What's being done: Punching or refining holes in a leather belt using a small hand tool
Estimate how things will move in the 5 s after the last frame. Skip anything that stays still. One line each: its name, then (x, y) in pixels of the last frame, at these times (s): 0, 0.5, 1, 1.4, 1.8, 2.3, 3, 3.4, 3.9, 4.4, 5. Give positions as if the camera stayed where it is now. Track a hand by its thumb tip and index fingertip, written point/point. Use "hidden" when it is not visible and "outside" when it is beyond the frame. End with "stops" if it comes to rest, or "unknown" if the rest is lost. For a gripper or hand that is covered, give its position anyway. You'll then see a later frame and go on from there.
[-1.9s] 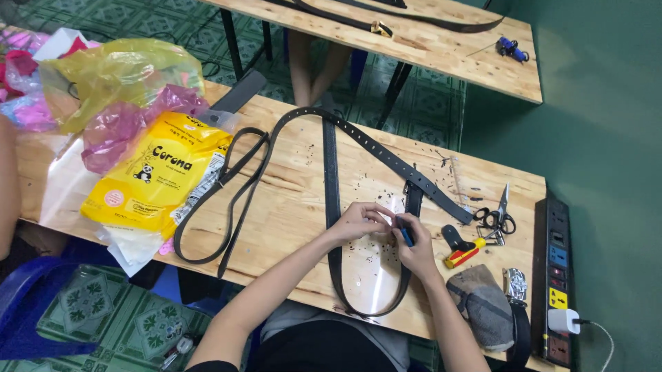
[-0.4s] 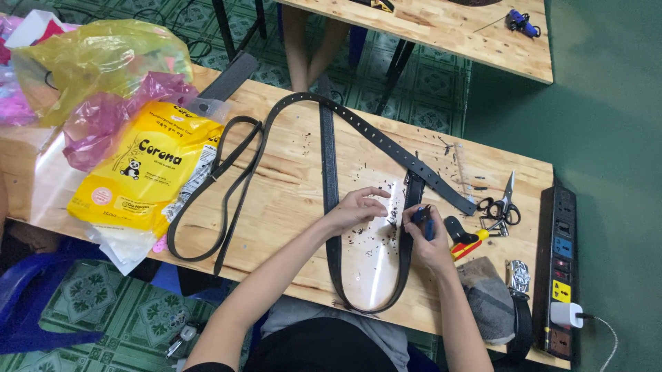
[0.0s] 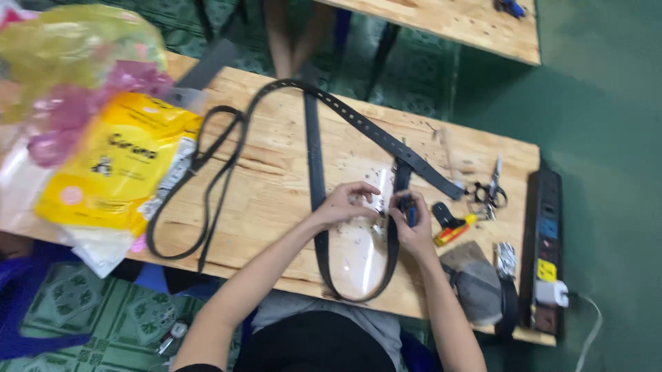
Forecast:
small blue-handled pliers: (410, 212) (403, 213) (394, 216) (398, 215) (406, 213) (394, 212) (393, 213) (392, 212) (393, 214) (393, 216) (391, 220)
left hand: (378, 219)/(380, 194) (384, 214)/(383, 205) (379, 210)/(380, 207) (380, 212)/(383, 212) (377, 201)/(379, 204) (378, 198)/(377, 192) (377, 197)/(378, 190) (377, 199)/(376, 192) (376, 202)/(376, 194) (378, 204)/(380, 197) (380, 208)/(380, 207)
right hand: (392, 207)/(398, 194) (386, 207)/(392, 193) (384, 207)/(382, 197) (387, 210)/(386, 201) (390, 204)/(393, 193) (386, 206)/(387, 193) (389, 207)/(385, 193) (386, 210)/(388, 192) (388, 211)/(387, 194) (382, 211)/(382, 198) (378, 217)/(376, 201)

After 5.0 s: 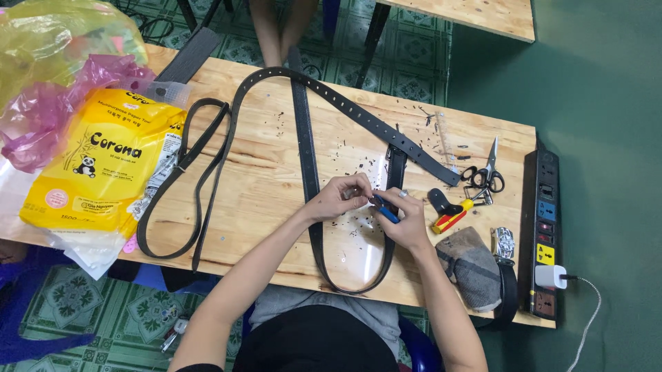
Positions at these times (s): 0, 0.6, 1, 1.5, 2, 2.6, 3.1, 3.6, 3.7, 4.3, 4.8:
left hand: (374, 199)/(374, 198) (373, 200)/(373, 203) (375, 202)/(373, 202) (373, 201)/(372, 201) (374, 199)/(373, 198) (372, 195)/(373, 196) (367, 187)/(368, 188) (366, 184)/(367, 184) (366, 184)/(366, 183) (357, 174)/(362, 176) (367, 181)/(369, 179)

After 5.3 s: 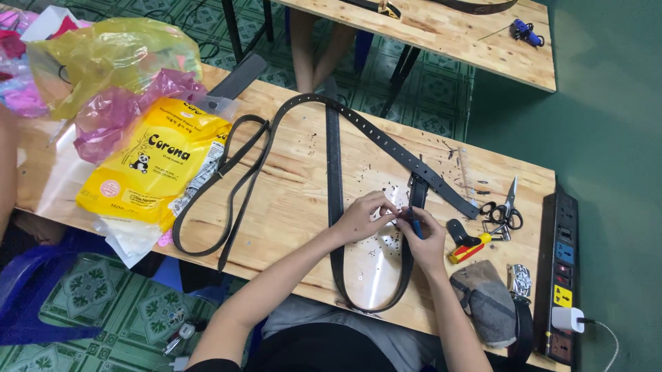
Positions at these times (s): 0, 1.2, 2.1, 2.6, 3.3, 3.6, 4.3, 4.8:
left hand: (394, 216)/(396, 213) (398, 222)/(394, 222) (389, 214)/(389, 213) (372, 207)/(386, 195) (385, 208)/(382, 194) (394, 206)/(390, 195) (392, 204)/(391, 195) (395, 210)/(393, 199)

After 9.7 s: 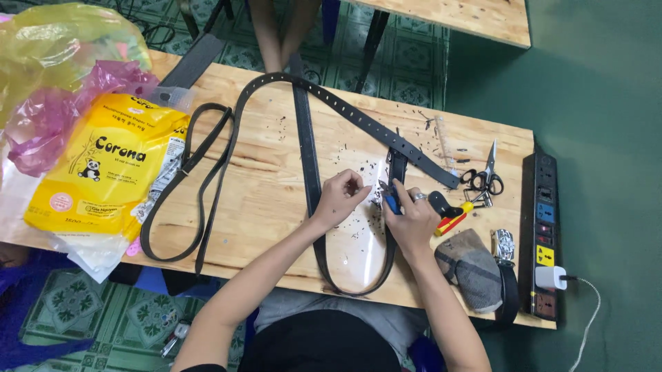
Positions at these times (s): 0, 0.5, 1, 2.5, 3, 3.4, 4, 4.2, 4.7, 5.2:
small blue-handled pliers: (391, 199) (389, 204) (388, 203) (389, 213) (390, 211) (391, 209) (392, 208) (391, 208) (374, 213) (372, 213)
left hand: (369, 187)/(363, 187) (371, 192)/(369, 185) (367, 187)/(370, 187) (366, 184)/(380, 186) (370, 188)/(382, 190) (370, 186)/(384, 186) (369, 183)/(376, 178) (370, 186)/(377, 179) (372, 195)/(380, 190) (374, 198)/(381, 194)
right hand: (387, 199)/(395, 182) (386, 200)/(389, 186) (387, 200)/(389, 184) (378, 206)/(369, 193) (381, 205)/(376, 194) (382, 205)/(378, 192) (384, 203)/(378, 189) (381, 205)/(373, 193) (386, 208)/(374, 201) (384, 209)/(373, 202)

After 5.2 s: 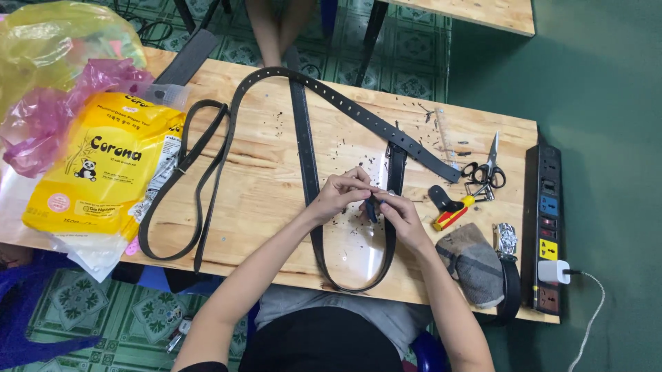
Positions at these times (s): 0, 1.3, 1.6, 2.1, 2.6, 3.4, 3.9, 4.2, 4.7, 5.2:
small blue-handled pliers: (370, 208) (372, 206) (381, 199) (417, 185) (417, 183) (411, 182) (409, 183) (404, 186) (397, 188) (394, 190)
left hand: (372, 193)/(379, 189) (372, 187)/(377, 183) (352, 167)/(361, 166) (359, 206)/(365, 205) (376, 218)/(374, 214) (379, 210)/(378, 206) (378, 203)/(375, 199) (370, 189)/(376, 187) stops
right hand: (382, 204)/(372, 197) (379, 201)/(366, 195) (386, 196)/(378, 184) (435, 184)/(420, 168) (431, 183)/(418, 167) (422, 183)/(408, 170) (422, 181)/(407, 169) (415, 184)/(400, 172) (407, 186)/(394, 176) (404, 188)/(394, 176)

